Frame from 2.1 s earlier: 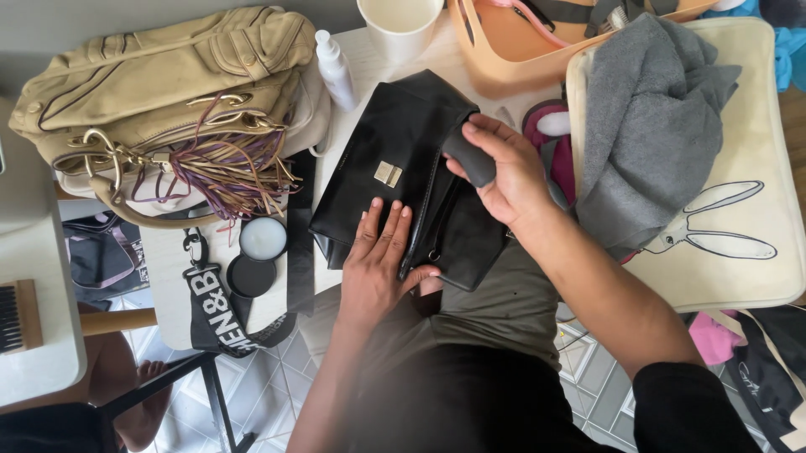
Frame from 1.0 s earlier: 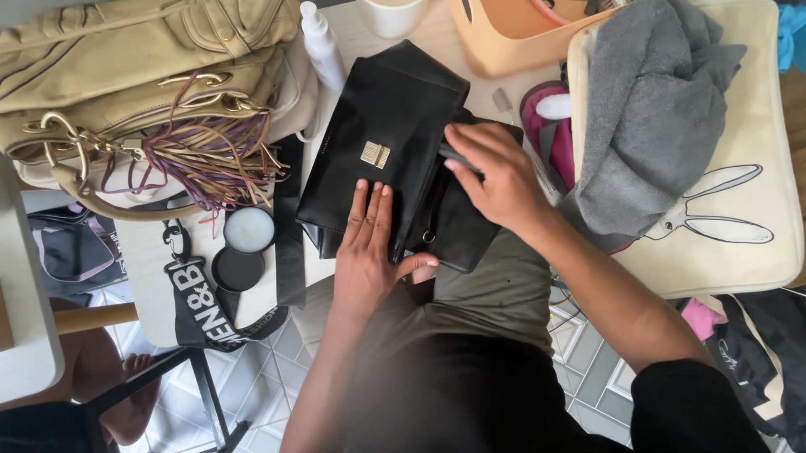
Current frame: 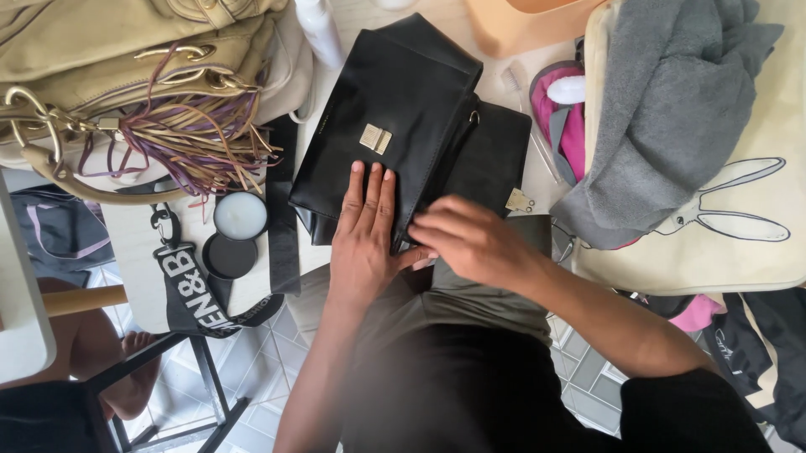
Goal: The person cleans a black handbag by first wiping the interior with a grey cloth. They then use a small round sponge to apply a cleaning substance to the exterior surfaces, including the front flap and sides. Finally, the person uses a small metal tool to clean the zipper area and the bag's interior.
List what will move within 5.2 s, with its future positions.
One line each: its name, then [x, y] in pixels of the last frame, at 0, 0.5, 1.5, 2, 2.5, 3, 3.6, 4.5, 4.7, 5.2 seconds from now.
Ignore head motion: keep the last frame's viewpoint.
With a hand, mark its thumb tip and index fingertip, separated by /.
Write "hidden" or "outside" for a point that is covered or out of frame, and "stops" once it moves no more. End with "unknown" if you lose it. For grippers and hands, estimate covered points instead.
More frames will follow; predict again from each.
round dark grey sponge: [421, 230] [421, 229] [450, 171] [472, 117] [472, 165] [479, 183] [483, 182] [483, 182] [483, 184] [486, 163]
left hand: [440, 247]/[391, 174] [424, 240]/[391, 173] [423, 253]/[391, 173] stops
right hand: [429, 237]/[411, 235] [425, 247]/[407, 244] [447, 187]/[432, 179] [473, 132]/[453, 117] [479, 189]/[457, 177] [472, 183]/[460, 174] [478, 174]/[468, 163] [478, 175]/[468, 165] [478, 176]/[468, 165] [488, 168]/[478, 153]

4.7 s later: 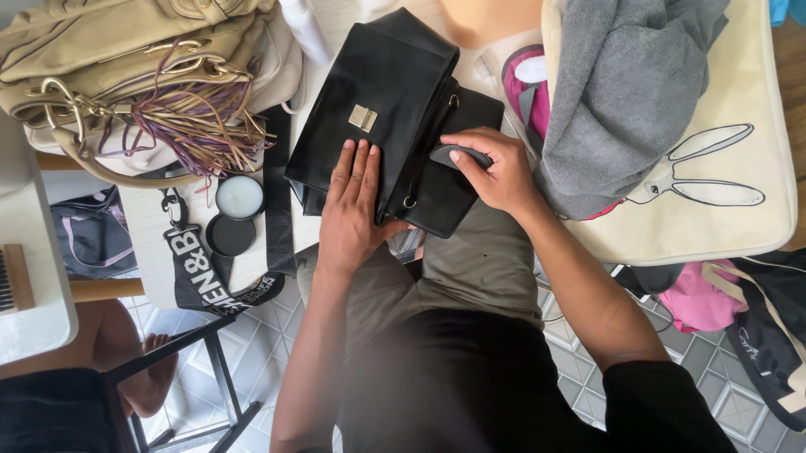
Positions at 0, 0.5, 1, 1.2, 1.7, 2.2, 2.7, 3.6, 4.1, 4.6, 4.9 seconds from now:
round dark grey sponge: [458, 156] [458, 136] [466, 122] [443, 161] [437, 173] [427, 208] [424, 233] [480, 107] [424, 198] [411, 212] [452, 165]
left hand: [411, 227]/[375, 146] [411, 229]/[376, 146] [416, 226]/[375, 149] [413, 227]/[376, 147] [405, 228]/[378, 147] [404, 231]/[377, 148] [406, 231]/[378, 148] [407, 230]/[377, 150] [407, 228]/[377, 148] [402, 207]/[376, 146] [403, 227]/[377, 149]
right hand: [453, 149]/[443, 139] [461, 141]/[450, 126] [470, 133]/[458, 122] [444, 171]/[428, 164] [439, 187]/[421, 179] [436, 224]/[418, 220] [435, 237]/[419, 235] [468, 115]/[476, 85] [422, 206]/[409, 196] [415, 222]/[401, 215] [447, 177]/[436, 158]

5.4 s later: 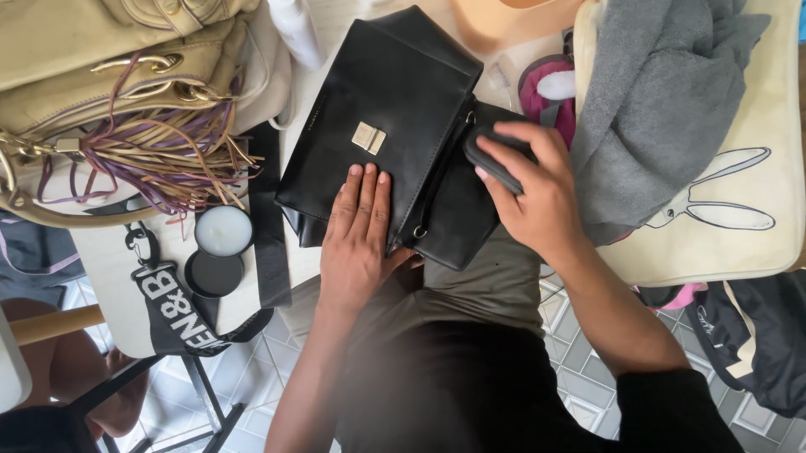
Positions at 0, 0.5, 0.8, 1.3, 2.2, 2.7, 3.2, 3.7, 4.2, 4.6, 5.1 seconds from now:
black leather handbag: [390, 135] [392, 138] [392, 135] [392, 136] [413, 142] [393, 144] [383, 139] [381, 139] [382, 142] [385, 150] [387, 154]
round dark grey sponge: [497, 157] [491, 172] [439, 250] [454, 280] [548, 261] [506, 276] [521, 262] [546, 177] [531, 163] stops
left hand: [418, 251]/[385, 176] [415, 253]/[384, 176] [414, 253]/[385, 176] [411, 253]/[385, 176] [468, 240]/[449, 187] [430, 237]/[416, 213] [373, 217]/[375, 172] [389, 223]/[392, 176] [403, 234]/[391, 183] [404, 222]/[374, 173] [395, 215]/[378, 175]
right hand: [472, 177]/[470, 151] [474, 182]/[468, 162] [447, 259]/[427, 248] [469, 285]/[451, 271] [564, 256]/[553, 229] [529, 296]/[498, 271] [533, 260]/[512, 242] [534, 181]/[533, 150] [398, 152]/[385, 131] [395, 136]/[412, 150] [399, 124]/[393, 112]

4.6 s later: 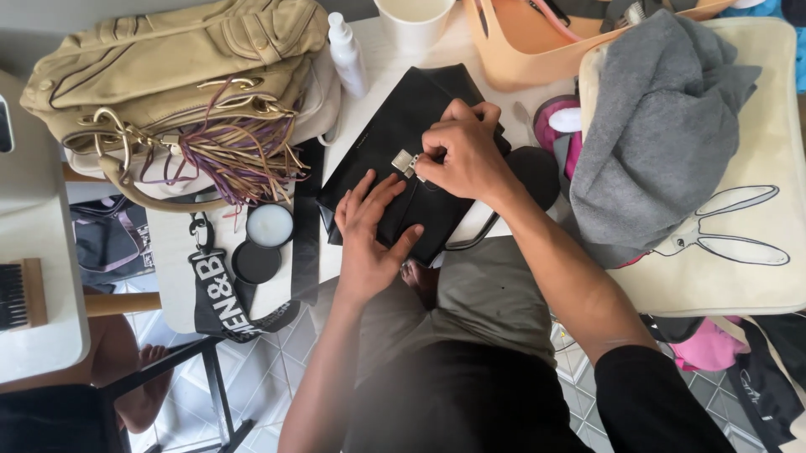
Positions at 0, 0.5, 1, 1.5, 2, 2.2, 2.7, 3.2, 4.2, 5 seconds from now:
black leather handbag: [413, 166] [414, 169] [420, 170] [425, 167] [427, 170] [427, 169] [425, 168] [424, 166] [432, 168] [439, 168]
round dark grey sponge: [531, 177] [531, 177] [531, 189] [538, 184] [431, 232] [411, 177] [372, 199] [348, 188] [492, 144] [441, 285]
left hand: [424, 228]/[402, 183] [417, 222]/[405, 185] [407, 237]/[388, 201] [440, 258]/[374, 184] [436, 254]/[366, 190] [429, 258]/[339, 199] [428, 254]/[317, 202] [425, 252]/[308, 208] [434, 258]/[355, 194] [437, 275]/[362, 192]
right hand: [423, 157]/[437, 169] [426, 144]/[422, 134] [520, 201]/[516, 160] [532, 198]/[535, 174] [454, 217]/[432, 215] [430, 195]/[417, 186] [387, 207]/[362, 205] [369, 206]/[346, 204] [499, 182]/[480, 152] [465, 281]/[438, 268]

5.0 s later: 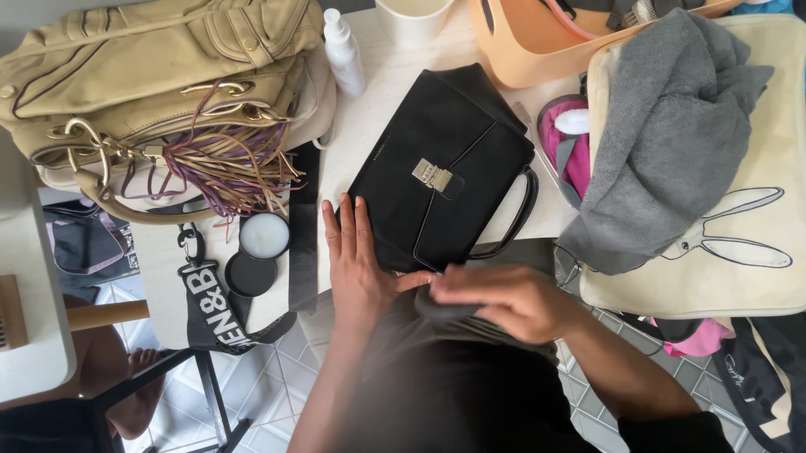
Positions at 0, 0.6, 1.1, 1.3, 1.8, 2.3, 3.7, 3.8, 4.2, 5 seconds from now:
round dark grey sponge: [450, 302] [416, 204] [416, 202] [410, 287] [357, 200] [395, 154] [463, 281] [503, 217] [458, 244] [406, 191]
left hand: [438, 280]/[359, 196] [440, 280]/[359, 198] [440, 279]/[357, 198] [437, 278]/[342, 203] [439, 272]/[330, 208] [440, 271]/[337, 202] [445, 279]/[376, 195] stops
right hand: [471, 291]/[442, 279] [426, 231]/[399, 214] [423, 228]/[398, 207] [429, 273]/[397, 258] [372, 222]/[356, 225] [408, 179]/[381, 161] [489, 289]/[465, 271] [536, 242]/[521, 214] [493, 234]/[467, 218] [429, 183]/[400, 162]

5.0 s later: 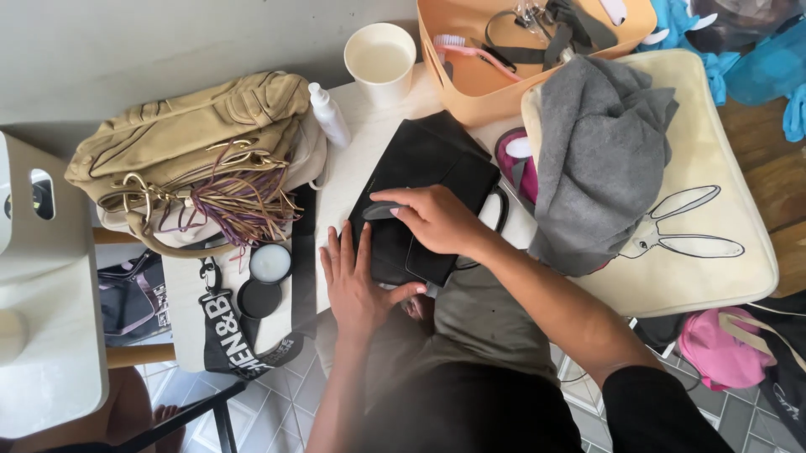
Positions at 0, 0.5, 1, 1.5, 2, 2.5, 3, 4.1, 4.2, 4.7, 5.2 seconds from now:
black leather handbag: [422, 198] [420, 195] [416, 195] [409, 207] [420, 217] [416, 214] [413, 217] [420, 215] stops
round dark grey sponge: [382, 210] [353, 213] [517, 256] [569, 302] [522, 265] [441, 221] [419, 149] [365, 169] [360, 203] [381, 207] [430, 267]
left hand: [428, 286]/[365, 221] [426, 287]/[367, 226] [438, 272]/[453, 242] [378, 272]/[378, 240] [346, 243]/[358, 239] [349, 233]/[354, 224] [356, 238]/[353, 224] [377, 258]/[357, 228] [377, 259]/[357, 230] [347, 243]/[351, 219] [363, 243]/[352, 221]
right hand: [400, 202]/[374, 186] [372, 219]/[346, 218] [542, 247]/[519, 221] [604, 300]/[581, 268] [527, 274]/[529, 236] [443, 244]/[430, 220] [418, 169]/[409, 145] [371, 189]/[353, 169] [364, 218]/[345, 197] [389, 229]/[367, 209] [434, 299]/[412, 287]

